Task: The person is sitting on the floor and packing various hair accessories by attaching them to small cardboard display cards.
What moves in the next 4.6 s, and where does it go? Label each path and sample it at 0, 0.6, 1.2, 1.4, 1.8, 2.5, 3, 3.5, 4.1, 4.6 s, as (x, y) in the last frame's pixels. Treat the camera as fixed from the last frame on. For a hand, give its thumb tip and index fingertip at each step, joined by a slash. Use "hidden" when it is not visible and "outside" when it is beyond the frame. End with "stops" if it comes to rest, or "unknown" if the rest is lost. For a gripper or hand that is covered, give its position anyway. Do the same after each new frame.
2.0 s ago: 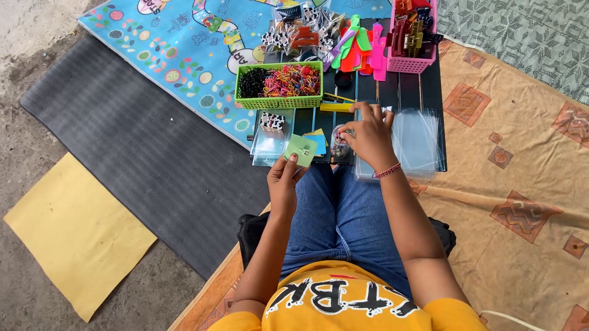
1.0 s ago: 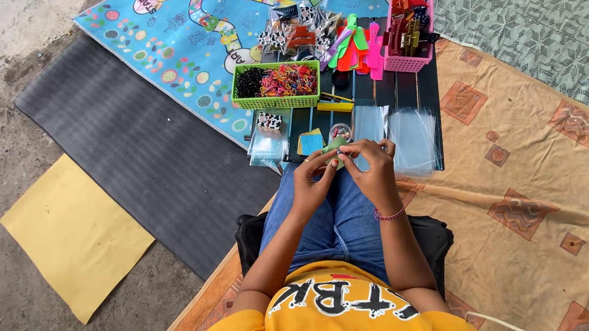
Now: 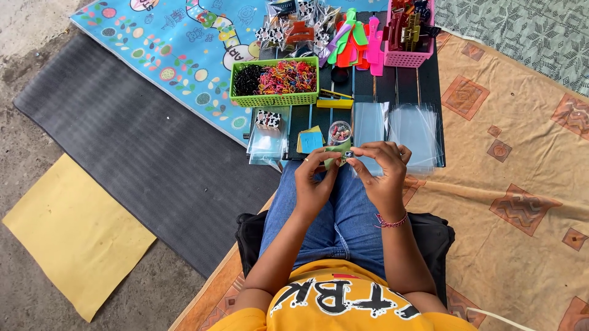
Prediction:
green display card: (338, 153) (346, 151) (352, 150) (354, 150) (349, 156) (370, 89) (363, 85) stops
blue display card: (312, 142) (312, 142) (312, 142) (312, 142) (312, 142) (312, 142) (312, 142) (312, 142) (307, 134) (299, 138)
tiny dark hair clip: (348, 154) (350, 156) (356, 157) (356, 156) (349, 156) (370, 88) (363, 86) stops
left hand: (337, 159)/(339, 153) (344, 158)/(343, 152) (342, 161)/(345, 154) (345, 161)/(347, 153) (337, 159)/(338, 151) (312, 175)/(311, 165) (306, 180)/(306, 174) (308, 143)/(305, 134) (301, 133)/(303, 125) (295, 142)/(302, 132)
right hand: (348, 156)/(351, 150) (350, 154)/(352, 153) (351, 155)/(356, 150) (350, 157)/(355, 150) (359, 155)/(368, 137) (382, 95)/(374, 90) (374, 91)/(371, 82) (360, 119)/(354, 110) (336, 133)/(337, 131) (333, 124)/(335, 124)

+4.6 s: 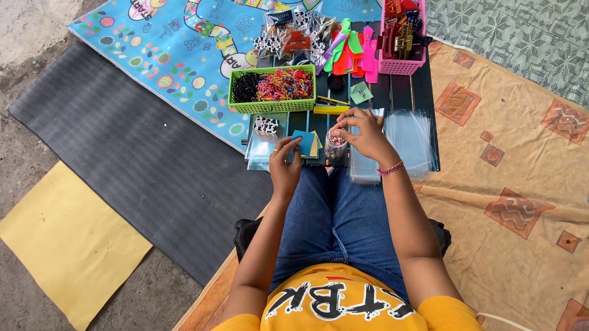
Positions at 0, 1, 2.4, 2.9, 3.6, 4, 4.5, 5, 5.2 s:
blue display card: (303, 143) (333, 165) (348, 168) (302, 158) (297, 158) (300, 158) (306, 157) (327, 150) (330, 151)
tiny orange and white hair clip: (335, 131) (335, 162) (353, 167) (304, 156) (302, 156) (305, 155) (310, 156) hidden hidden
tiny patterned hair clip: hidden hidden hidden hidden hidden hidden (335, 132) (331, 152) (332, 153)
left hand: (295, 149)/(302, 139) (333, 166)/(334, 159) (338, 168)/(339, 164) (295, 155)/(286, 144) (291, 160)/(291, 150) (296, 162)/(296, 152) (301, 159)/(304, 151) (329, 157)/(330, 150) (328, 157)/(332, 150)
right hand: (332, 131)/(334, 131) (338, 160)/(336, 157) (351, 167)/(353, 162) (344, 137)/(346, 138) (336, 143)/(337, 143) (334, 140)/(339, 142) (338, 131)/(339, 132) (331, 150)/(333, 150) (334, 153)/(333, 148)

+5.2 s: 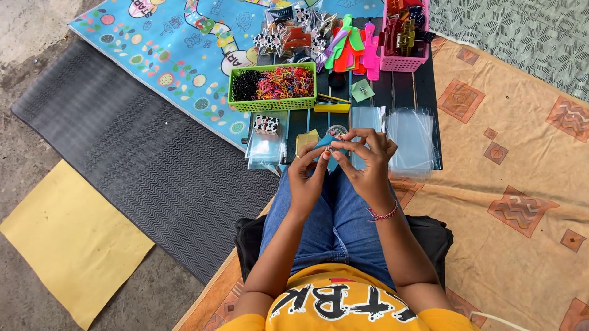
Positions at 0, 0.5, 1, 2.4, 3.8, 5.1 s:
blue display card: (326, 147) (330, 150) (329, 151) (303, 153) (320, 143) (332, 146)
tiny orange and white hair clip: hidden hidden hidden (307, 154) (324, 137) (338, 143)
tiny patterned hair clip: (329, 149) (332, 152) (339, 149) (301, 149) (317, 138) (329, 141)
left hand: (327, 153)/(330, 146) (329, 157)/(333, 147) (328, 156)/(320, 138) (291, 151)/(293, 144) (323, 159)/(312, 141) (328, 159)/(325, 143)
right hand: (332, 149)/(331, 144) (332, 153)/(331, 147) (341, 147)/(343, 147) (340, 135)/(340, 135) (333, 152)/(334, 148) (342, 158)/(341, 155)

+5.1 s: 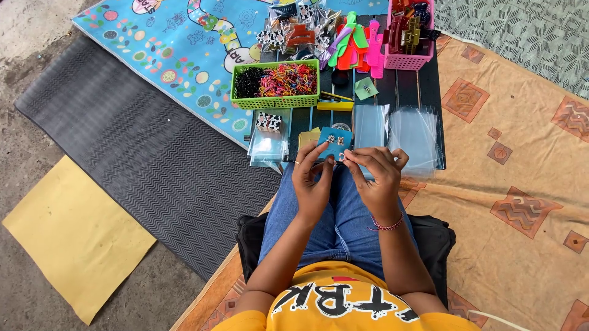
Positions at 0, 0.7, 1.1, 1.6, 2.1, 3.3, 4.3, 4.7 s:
blue display card: (334, 143) (340, 149) (343, 150) (342, 149) (344, 149) (343, 154) (306, 140) (305, 142)
tiny orange and white hair clip: (340, 141) hidden hidden (349, 146) hidden hidden (310, 136) (310, 138)
tiny patterned hair clip: (331, 139) hidden hidden (343, 145) hidden hidden (302, 135) (302, 138)
tiny pink hair clip: (341, 156) (347, 157) (347, 158) (345, 159) (348, 157) (346, 160) (311, 148) (310, 150)
left hand: (330, 157)/(327, 141) (338, 162)/(314, 140) (342, 164)/(340, 157) (334, 159)/(334, 156) (339, 163)/(337, 162) (337, 162)/(334, 161) (298, 151)/(300, 151) (297, 150)/(300, 151)
right hand: (343, 156)/(343, 153) (347, 155)/(345, 155) (347, 157)/(345, 156) (345, 157)/(346, 154) (348, 156)/(348, 157) (347, 159)/(345, 159) (347, 130)/(349, 131) (339, 130)/(339, 129)

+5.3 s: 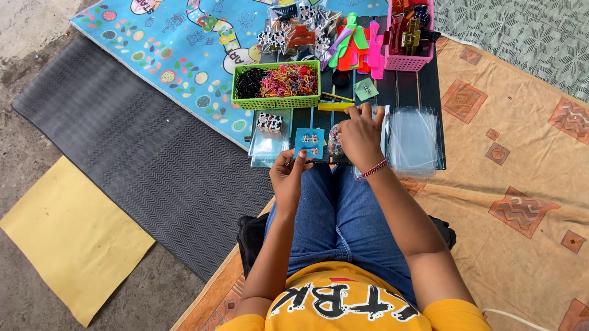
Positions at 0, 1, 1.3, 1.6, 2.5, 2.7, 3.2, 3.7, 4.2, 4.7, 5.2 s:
blue display card: (309, 143) (308, 144) (308, 145) (308, 144) (308, 144) (308, 145) (312, 145) (334, 143) (336, 148) (342, 156) (342, 157)
tiny pink and white hair clip: hidden hidden hidden hidden hidden hidden (342, 125) (332, 150) (336, 159) (343, 164) (343, 163)
left hand: (302, 152)/(304, 154) (300, 152)/(302, 154) (301, 152)/(303, 154) (300, 152)/(302, 154) (301, 153)/(303, 154) (301, 153)/(303, 154) (304, 154)/(302, 156) (329, 159)/(333, 151) (334, 162)/(336, 158) (339, 168)/(341, 163) (335, 165)/(333, 155)
right hand: (340, 130)/(343, 130) (343, 129)/(345, 126) (338, 135)/(345, 132) (338, 130)/(341, 132) (335, 128)/(339, 128) (340, 129)/(339, 131) (343, 129)/(341, 121) (331, 152)/(333, 149) (337, 158)/(337, 150) (342, 167)/(342, 161) (343, 165)/(345, 161)

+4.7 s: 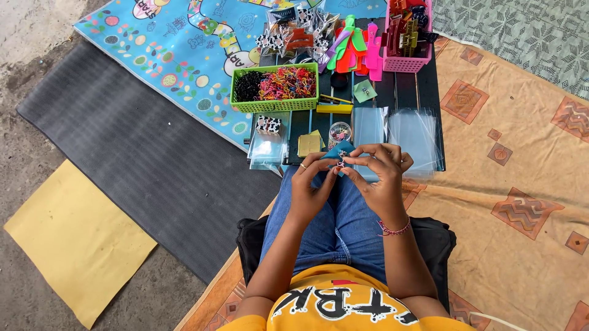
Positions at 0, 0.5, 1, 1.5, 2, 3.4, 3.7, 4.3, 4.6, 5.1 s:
blue display card: (340, 155) (340, 156) (346, 153) (344, 153) (343, 157) (334, 162) (374, 117) (363, 90) stops
tiny orange and white hair clip: hidden hidden hidden (354, 152) (351, 155) (339, 160) (379, 114) (366, 86) stops
tiny patterned hair clip: hidden hidden hidden (348, 147) (345, 151) (330, 159) (373, 112) (361, 86) stops
tiny pink hair clip: hidden hidden hidden hidden (343, 167) (339, 166) (375, 123) (365, 94) stops
tiny pink and white hair clip: (341, 164) (340, 163) (346, 161) (341, 161) (338, 162) (329, 167) (368, 122) (359, 94) stops
left hand: (336, 167)/(338, 162) (333, 164)/(331, 154) (338, 167)/(340, 156) (331, 161)/(333, 155) (329, 166)/(331, 159) (322, 156)/(316, 145) (303, 164)/(305, 156) (317, 180)/(324, 176) (319, 180)/(326, 176) (317, 181)/(325, 180)
right hand: (340, 166)/(339, 160) (340, 164)/(342, 160) (342, 161)/(346, 159) (343, 162)/(357, 141) (359, 157)/(373, 131) (343, 163)/(346, 162) (381, 120)/(392, 115) (372, 95)/(369, 92) (367, 85)/(364, 82) (295, 148)/(295, 137)

